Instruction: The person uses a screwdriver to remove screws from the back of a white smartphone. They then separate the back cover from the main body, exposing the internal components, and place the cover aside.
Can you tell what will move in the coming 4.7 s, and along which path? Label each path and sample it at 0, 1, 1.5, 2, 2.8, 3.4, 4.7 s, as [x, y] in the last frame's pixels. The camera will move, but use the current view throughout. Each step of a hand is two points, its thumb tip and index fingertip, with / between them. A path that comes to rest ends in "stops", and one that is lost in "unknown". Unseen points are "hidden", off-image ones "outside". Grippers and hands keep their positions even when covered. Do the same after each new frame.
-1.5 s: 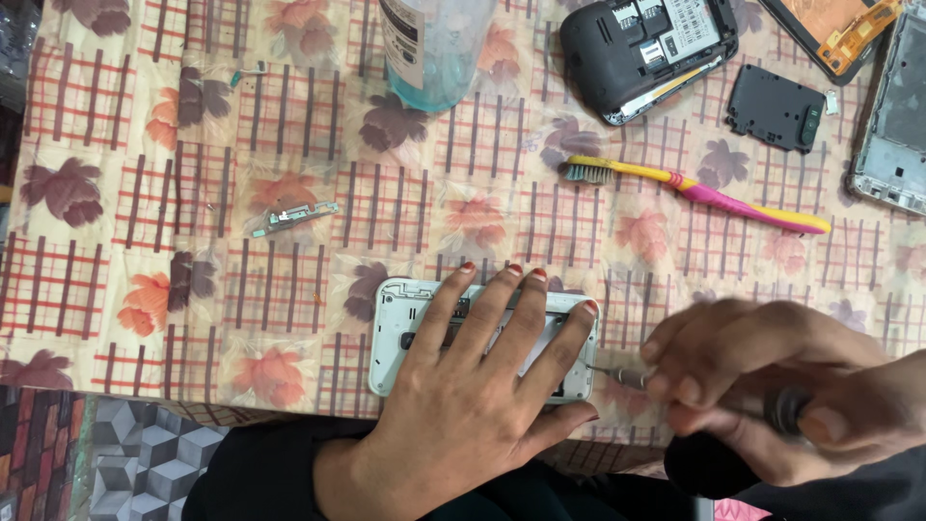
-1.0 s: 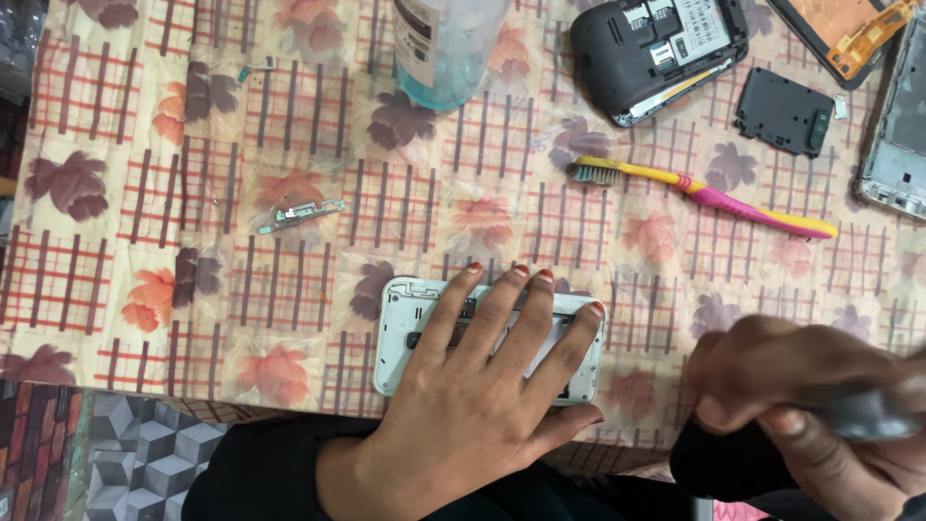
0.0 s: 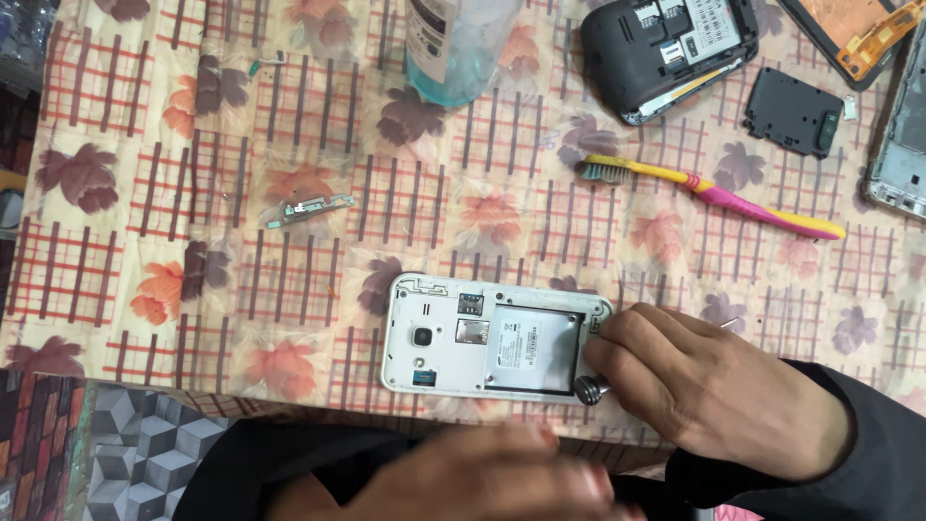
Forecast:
white smartphone: [495, 340] [509, 335] [499, 342] [497, 338] [505, 327] [510, 325] [548, 288]
metal precision screwdriver: [651, 360] [661, 357] [659, 357] [658, 360] [650, 355] [770, 363] [769, 398]
left hand: outside/[608, 500] outside [542, 397]/[548, 332] [552, 397]/[547, 352] [542, 396]/[554, 368] [548, 409]/[561, 375] [554, 405]/[553, 377]
right hand: [633, 396]/[603, 342] [636, 400]/[609, 341] [631, 400]/[603, 350] [630, 389]/[595, 336] [628, 408]/[592, 354] [744, 344]/[701, 336] [799, 446]/[713, 388]

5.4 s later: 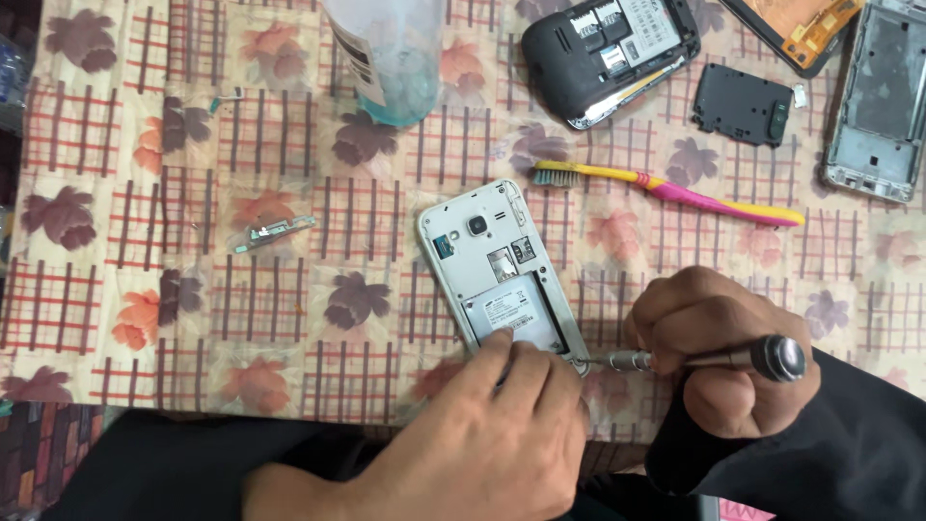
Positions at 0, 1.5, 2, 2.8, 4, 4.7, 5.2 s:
metal precision screwdriver: [702, 359] [704, 380] [722, 327] [723, 362] [679, 398] [678, 400] [691, 389]
left hand: [549, 431]/[526, 395] [540, 415]/[552, 378] [551, 370]/[553, 353] [579, 257]/[594, 244] [610, 243]/[628, 229] [607, 246]/[624, 235] [610, 246]/[621, 239]
right hand: [706, 366]/[661, 352] [675, 409]/[631, 355] [714, 355]/[682, 339] [709, 391]/[658, 351] [686, 416]/[749, 421] [667, 431]/[763, 422] [687, 416]/[782, 407]

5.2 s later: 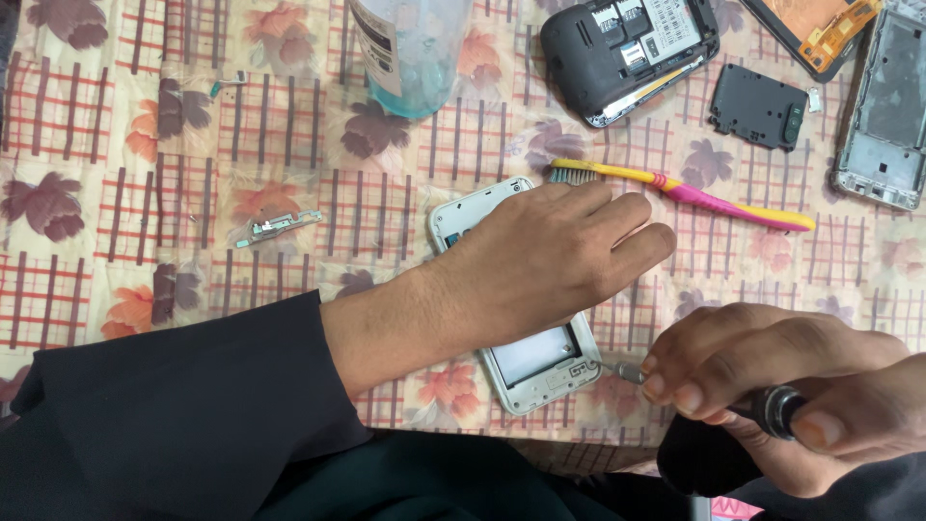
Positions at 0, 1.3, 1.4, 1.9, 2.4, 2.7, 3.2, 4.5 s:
metal precision screwdriver: [712, 394] [710, 406] [709, 406] [718, 406] [750, 406] [692, 401] [663, 386] [748, 386]
left hand: [626, 245]/[638, 238] [635, 309]/[664, 286] [637, 307]/[666, 285] [634, 308]/[664, 286] [614, 319]/[661, 265] [621, 317]/[660, 266] [625, 302]/[659, 265] [615, 318]/[654, 266]
right hand: [704, 420]/[814, 417] [704, 428]/[795, 429] [701, 428]/[791, 432] [713, 439]/[806, 421] [743, 419]/[726, 421] [658, 413]/[645, 381] [636, 400]/[616, 357] [809, 445]/[762, 421]

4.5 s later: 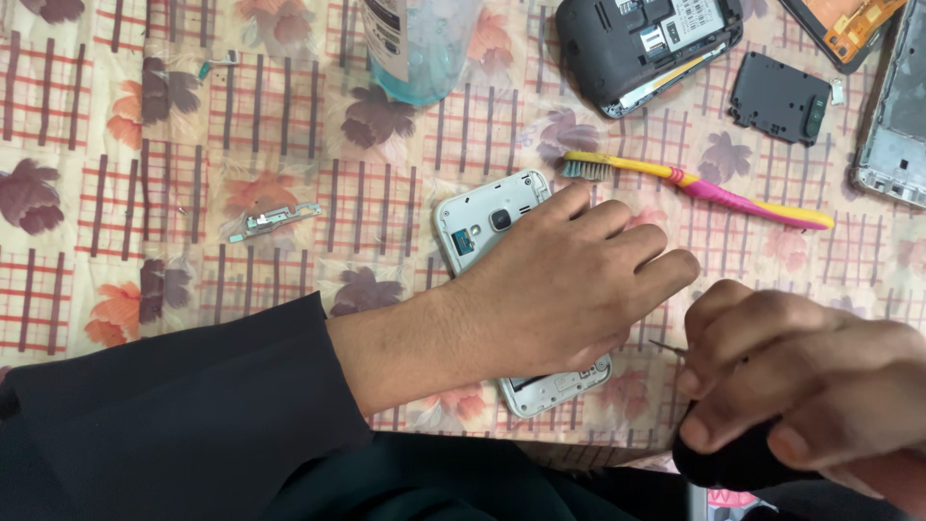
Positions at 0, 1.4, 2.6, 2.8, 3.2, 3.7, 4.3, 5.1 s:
metal precision screwdriver: [767, 394] [753, 425] [730, 420] [726, 429] [712, 411] [719, 423] stops
left hand: [622, 316]/[666, 265] [613, 328]/[663, 271] [622, 312]/[669, 264] [621, 317]/[664, 267] [636, 324]/[662, 269] [644, 324]/[667, 275] [638, 319]/[657, 273] [648, 322]/[662, 270]
right hand: [832, 456]/[780, 429] [792, 498]/[705, 432] [720, 470]/[713, 442] [764, 479]/[753, 453] [657, 426]/[709, 417] [781, 451]/[682, 426] [792, 443]/[678, 422] [805, 486]/[736, 453]

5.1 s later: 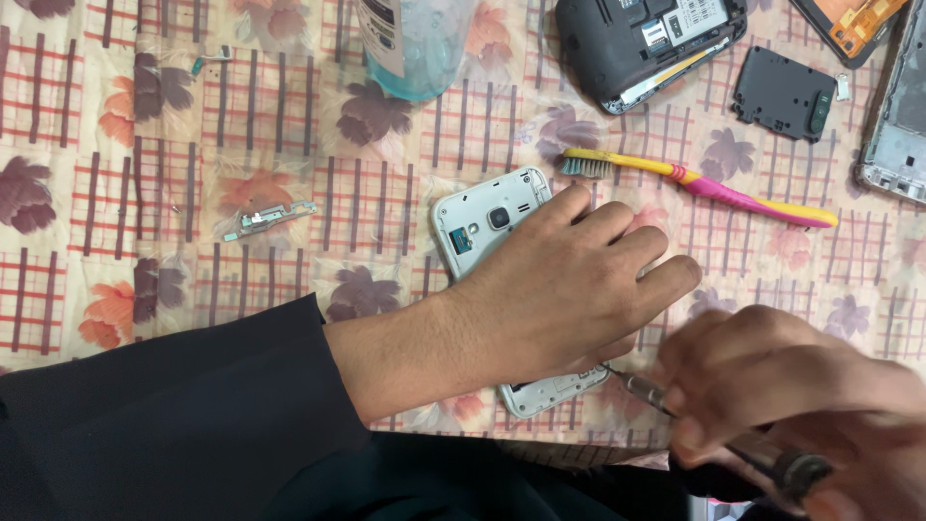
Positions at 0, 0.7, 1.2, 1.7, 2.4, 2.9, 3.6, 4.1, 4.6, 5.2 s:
white smartphone: [521, 292] [515, 293] [493, 293] [498, 215] [516, 209] [810, 213] [559, 226] [514, 304] [520, 310] [542, 327]
metal precision screwdriver: [716, 431] [824, 421] [748, 308] [778, 334] [711, 292] [695, 321] [687, 269] [705, 388] [691, 374] [734, 336]
left hand: [650, 322]/[665, 269] [641, 331]/[657, 267] [525, 402]/[616, 268] [683, 227]/[652, 218] [636, 221]/[598, 250] [600, 204]/[605, 160] [585, 175]/[578, 91] [524, 150]/[476, 176] [608, 223]/[594, 226] [533, 288]/[504, 300]
right hand: [811, 496]/[740, 461] [782, 430]/[754, 404] [740, 323]/[830, 234] [710, 308]/[744, 219] [687, 298]/[684, 248] [696, 325]/[678, 292] [669, 284]/[643, 249] [581, 404]/[579, 373] [581, 423]/[582, 380] [631, 360]/[675, 342]

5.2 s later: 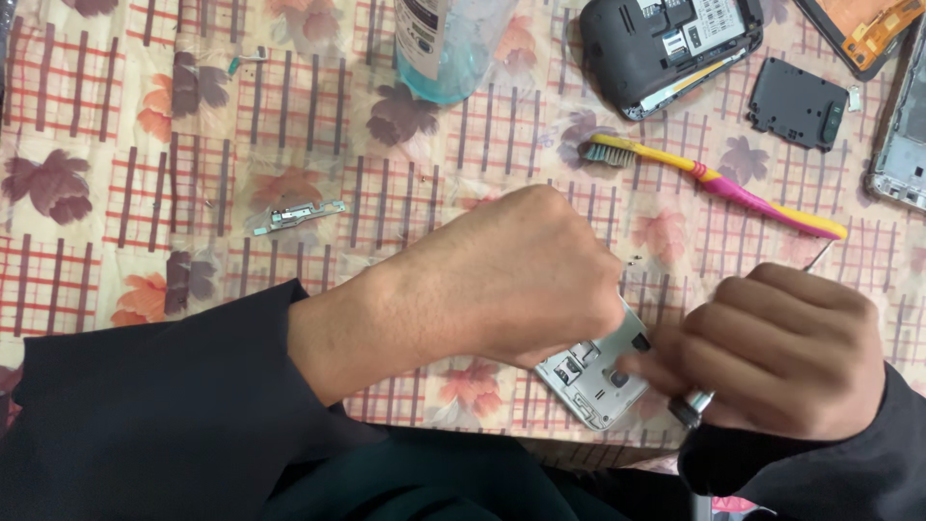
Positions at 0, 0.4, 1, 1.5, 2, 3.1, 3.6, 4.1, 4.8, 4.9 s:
white smartphone: [557, 324] [564, 325] [542, 338] [530, 344] [531, 342] [526, 340] [531, 342] [528, 343] [530, 333] [531, 327]
metal precision screwdriver: [745, 337] [754, 361] [772, 414] [773, 425] [780, 426] [748, 458] [729, 449] [736, 464] [752, 450] [755, 451]
left hand: [549, 286]/[520, 297] [566, 411]/[618, 301] [592, 367]/[604, 279] [594, 376]/[578, 274] [595, 377]/[580, 274] [588, 374]/[582, 269] [591, 375]/[580, 272] [592, 361]/[595, 285] [609, 410]/[604, 387] [615, 408]/[622, 383]
right hand: [643, 359]/[687, 343] [758, 454]/[743, 396] [725, 459]/[692, 394] [675, 471]/[703, 384] [691, 478]/[709, 397] [650, 457]/[700, 407] [737, 502]/[774, 483] [787, 474]/[752, 490] outside/[886, 512] outside/[879, 505]

